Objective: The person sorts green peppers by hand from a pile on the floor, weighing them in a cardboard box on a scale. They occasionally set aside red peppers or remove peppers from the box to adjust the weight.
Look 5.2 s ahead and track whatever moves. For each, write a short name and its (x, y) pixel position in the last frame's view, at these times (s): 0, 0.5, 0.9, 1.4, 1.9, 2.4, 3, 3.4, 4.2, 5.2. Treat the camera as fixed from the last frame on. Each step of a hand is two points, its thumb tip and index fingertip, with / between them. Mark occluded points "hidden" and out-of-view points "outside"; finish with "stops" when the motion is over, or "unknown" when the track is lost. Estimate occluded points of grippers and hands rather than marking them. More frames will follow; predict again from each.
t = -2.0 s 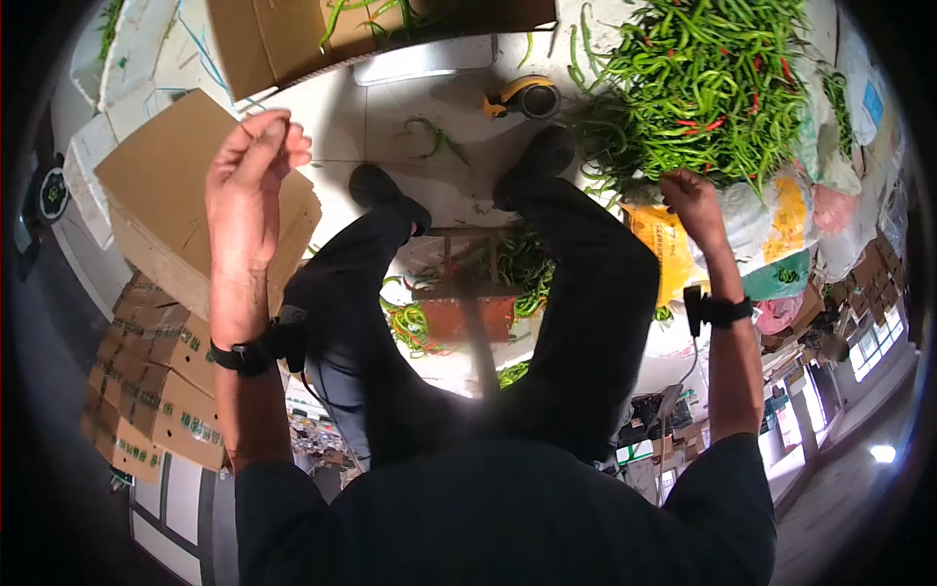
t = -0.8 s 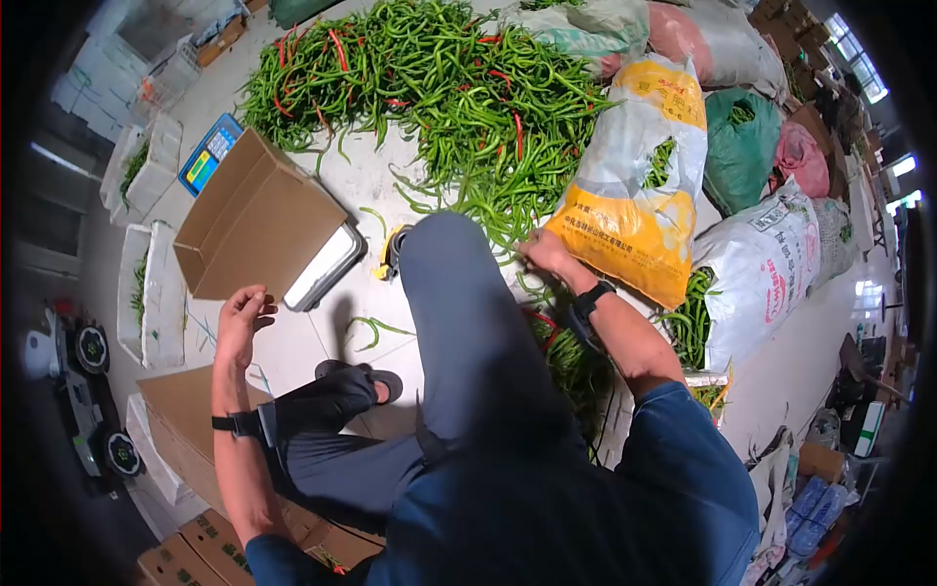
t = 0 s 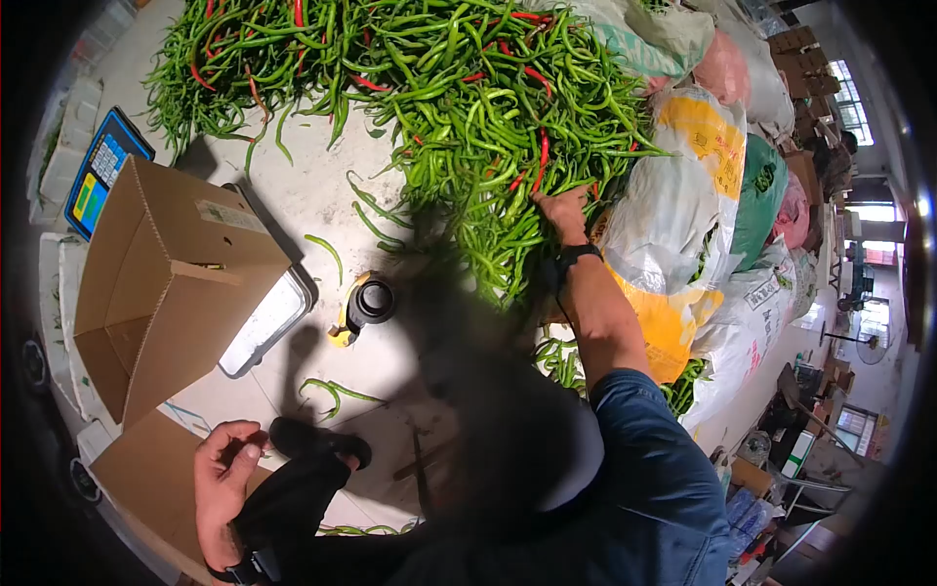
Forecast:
bunch of long green peppers: hidden (564, 200) (617, 230) (676, 197) (645, 162) hidden (238, 78) (230, 100) (157, 201) (95, 367)
pair of long green peppers: hidden hidden hidden hidden (430, 337) (263, 533) (174, 472) (109, 455) (95, 493) (107, 457)
left hand: (254, 444)/(253, 431) (274, 441)/(272, 426) (289, 476)/(286, 458) (323, 491)/(327, 466) (320, 376)/(346, 366) (207, 484)/(284, 428) (183, 497)/(151, 494) (115, 495)/(86, 437) unknown
right hand: (535, 194)/(589, 185) (533, 209)/(586, 200) (598, 234)/(611, 211) (710, 190)/(663, 134) (788, 32)/outside unknown

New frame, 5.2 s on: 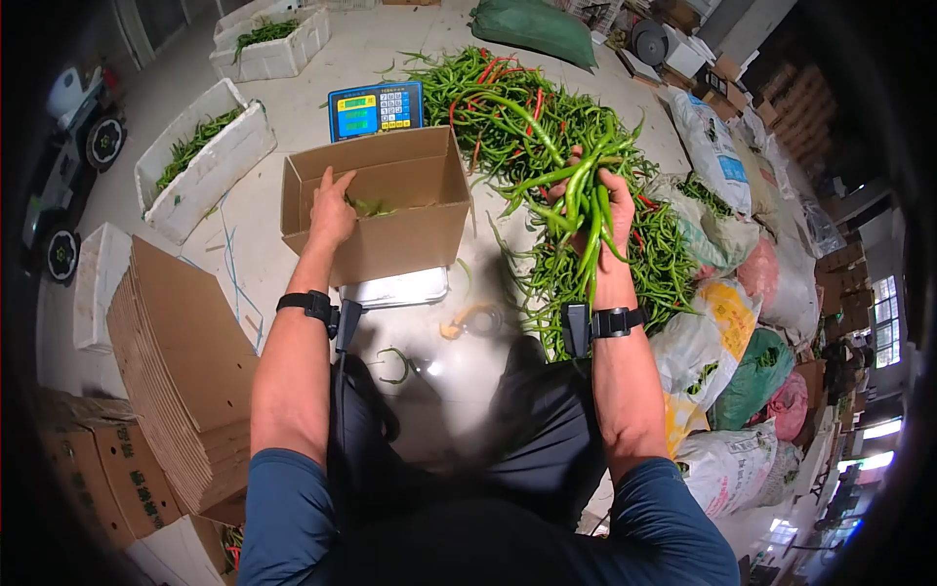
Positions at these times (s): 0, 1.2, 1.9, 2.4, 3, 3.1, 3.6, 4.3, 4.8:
bunch of long green peppers: (589, 190) (521, 234) (519, 251) (528, 247) (536, 228) (530, 224) (519, 250) (530, 252) (548, 244)
small bunch of curved green peppers: hidden (441, 170) (431, 178) (431, 176) (414, 199) (462, 224) (467, 241) (474, 241) (450, 223)
left hand: (340, 207)/(352, 177) (464, 177)/(469, 181) (427, 164)/(427, 135) (424, 154)/(424, 131) (436, 169)/(433, 178) (490, 198)/(492, 207) (495, 224)/(497, 218) (500, 219)/(506, 217) (462, 195)/(468, 202)
right hand: (605, 170)/(578, 150) (528, 221)/(491, 204) (520, 247)/(486, 215) (533, 234)/(499, 198) (545, 216)/(505, 190) (539, 211)/(505, 195) (499, 208)/(488, 211) (512, 217)/(496, 216) (533, 203)/(519, 208)

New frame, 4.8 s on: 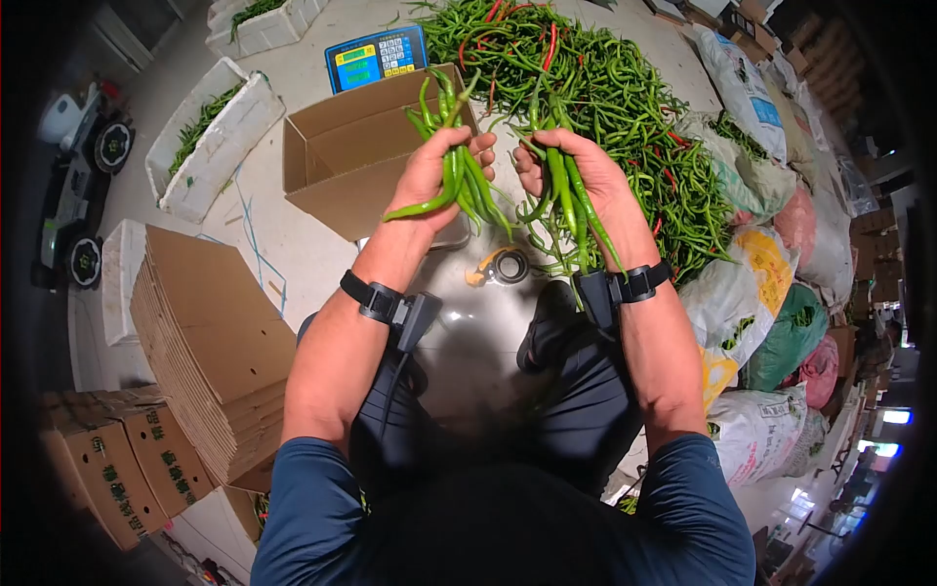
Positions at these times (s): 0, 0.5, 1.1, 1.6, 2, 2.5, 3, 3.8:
bunch of long green peppers: (565, 179) (565, 177) (527, 179) (537, 201) (564, 181) (543, 238) (574, 171) (506, 183)
small bunch of curved green peppers: (451, 161) (427, 151) (429, 160) (347, 162) (352, 185) (221, 64) hidden hidden
left hand: (462, 129)/(470, 137) (434, 117)/(442, 120) (446, 143)/(454, 134) (357, 145)/(382, 128) (380, 190)/(393, 177) (231, 59)/(214, 52) (463, 137)/(457, 122) (520, 233)/(515, 185)
right hand: (544, 133)/(530, 139) (546, 134)/(528, 129) (492, 171)/(498, 151) (514, 199)/(514, 196) (534, 161)/(541, 148) (506, 248)/(504, 229) (571, 125)/(545, 124) (484, 159)/(485, 146)

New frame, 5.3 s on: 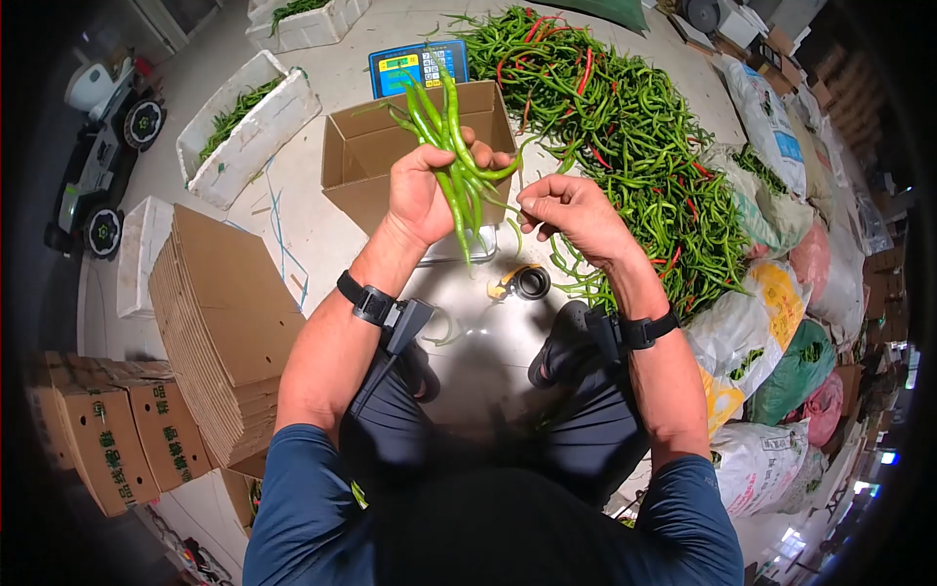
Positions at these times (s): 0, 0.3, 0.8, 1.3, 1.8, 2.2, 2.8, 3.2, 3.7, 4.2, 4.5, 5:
bunch of long green peppers: (451, 154) (445, 146) (442, 140) (410, 126) (357, 123) (360, 105) (368, 75) hidden hidden hidden hidden hidden
single long green pepper: hidden hidden (487, 193) (493, 170) (523, 307) (509, 311) (488, 317) (474, 320) stops
bunch of long green peppers: hidden hidden hidden hidden hidden hidden hidden hidden hidden hidden (681, 278) (695, 295)
left hand: (447, 153)/(471, 135) (451, 145)/(467, 122) (462, 143)/(468, 119) (429, 133)/(438, 99) (373, 129)/(378, 99) (375, 112)/(379, 89) (394, 94)/(399, 75) (428, 152)/(411, 121) (519, 268)/(522, 242) (532, 292)/(530, 278) (541, 300)/(539, 285) (562, 304)/(560, 287)
right hand: (528, 201)/(522, 204) (515, 208)/(511, 211) (480, 216)/(463, 221) (496, 217)/(484, 210) (530, 330)/(513, 301) (531, 270)/(527, 243) (640, 237)/(638, 208) (626, 348)/(628, 345) (657, 313)/(664, 316) (659, 294)/(686, 280) (660, 289)/(679, 277) (679, 298)/(688, 297)

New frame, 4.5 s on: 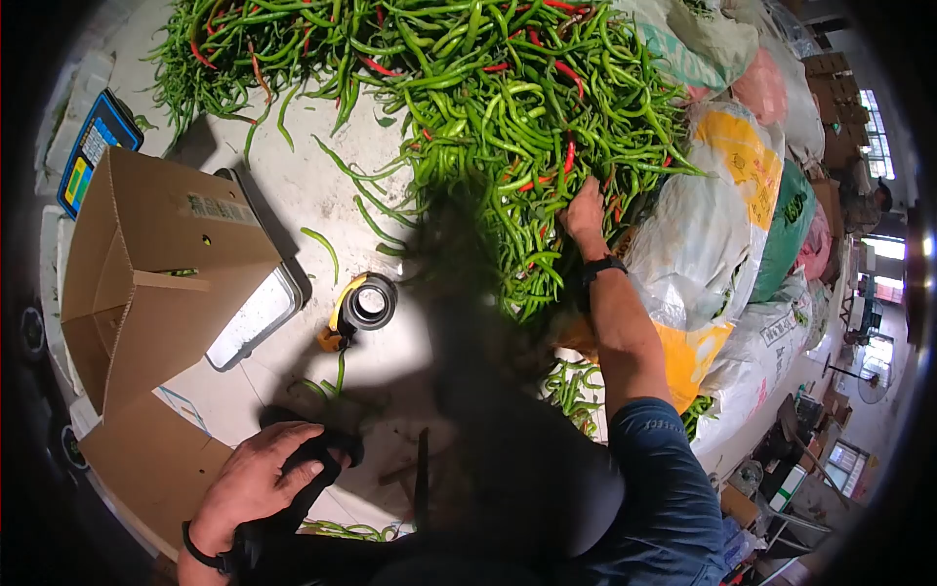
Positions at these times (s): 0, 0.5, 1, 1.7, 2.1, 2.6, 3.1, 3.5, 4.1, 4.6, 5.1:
bunch of long green peppers: (593, 179) (625, 215) (796, 191) (210, 558) (130, 492) (133, 466) (131, 489) (110, 486) (109, 463) (117, 516) hidden
green pepper leaf: hidden hidden hidden hidden hidden hidden hidden hidden (381, 162) (426, 204) (398, 295)
left hand: (323, 471)/(316, 432) (333, 518)/(323, 474) (323, 539)/(327, 502) outside/(163, 570) (222, 555)/(126, 455) (230, 535)/(170, 459) (226, 545)/(193, 478) (184, 554)/(153, 487) (148, 498)/(105, 460) (154, 553)/(140, 513) unknown
right hand: (566, 206)/(588, 179) (600, 231)/(614, 220) (764, 207)/(763, 187) unknown

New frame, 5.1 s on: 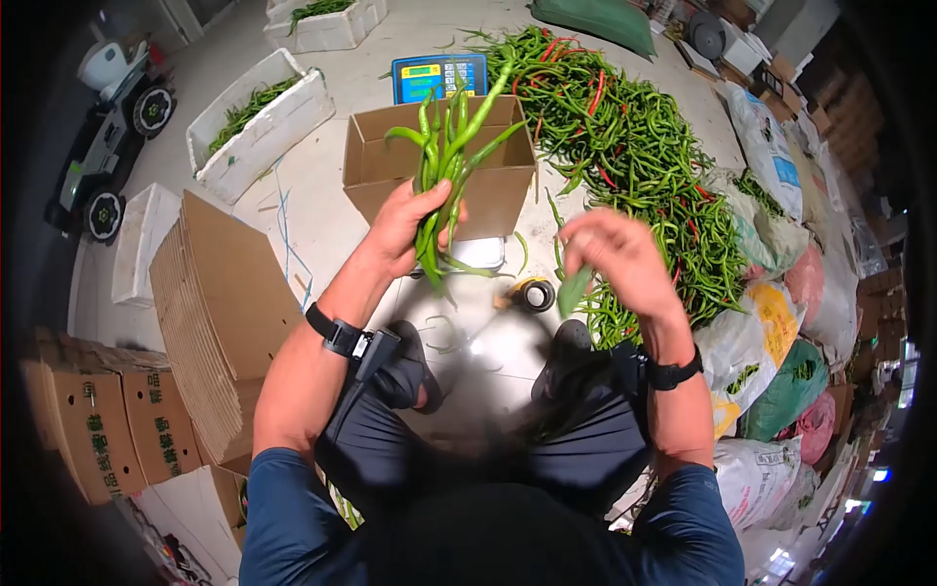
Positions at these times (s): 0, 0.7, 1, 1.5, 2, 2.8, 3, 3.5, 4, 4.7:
bunch of long green peppers: (441, 183) (490, 204) (501, 202) (470, 171) (428, 169) (384, 181) (411, 193) (463, 191) (498, 201) (538, 191)
green pepper leaf: (572, 290) (502, 377) (502, 377) (502, 377) (502, 377) (502, 377) (502, 377) (502, 377) (502, 377) hidden
reddish-green long pepper: hidden (509, 211) (522, 227) (593, 238) (501, 179) hidden hidden hidden hidden hidden
left hand: (445, 179)/(456, 189) (507, 196)/(515, 188) (519, 199)/(523, 186) (484, 159)/(488, 144) (446, 175)/(438, 160) (404, 208)/(398, 189) (430, 213)/(431, 193) (479, 217)/(486, 199) (503, 218)/(516, 206) (536, 258)/(517, 196)
right hand: (579, 239)/(561, 232) (516, 186)/(521, 203) (527, 196)/(534, 210) (596, 180)/(590, 190) (605, 135)/(574, 129) (471, 177)/(478, 165) (411, 212)/(433, 161) (490, 167)/(484, 144) (544, 160)/(524, 139) (511, 189)/(517, 169)

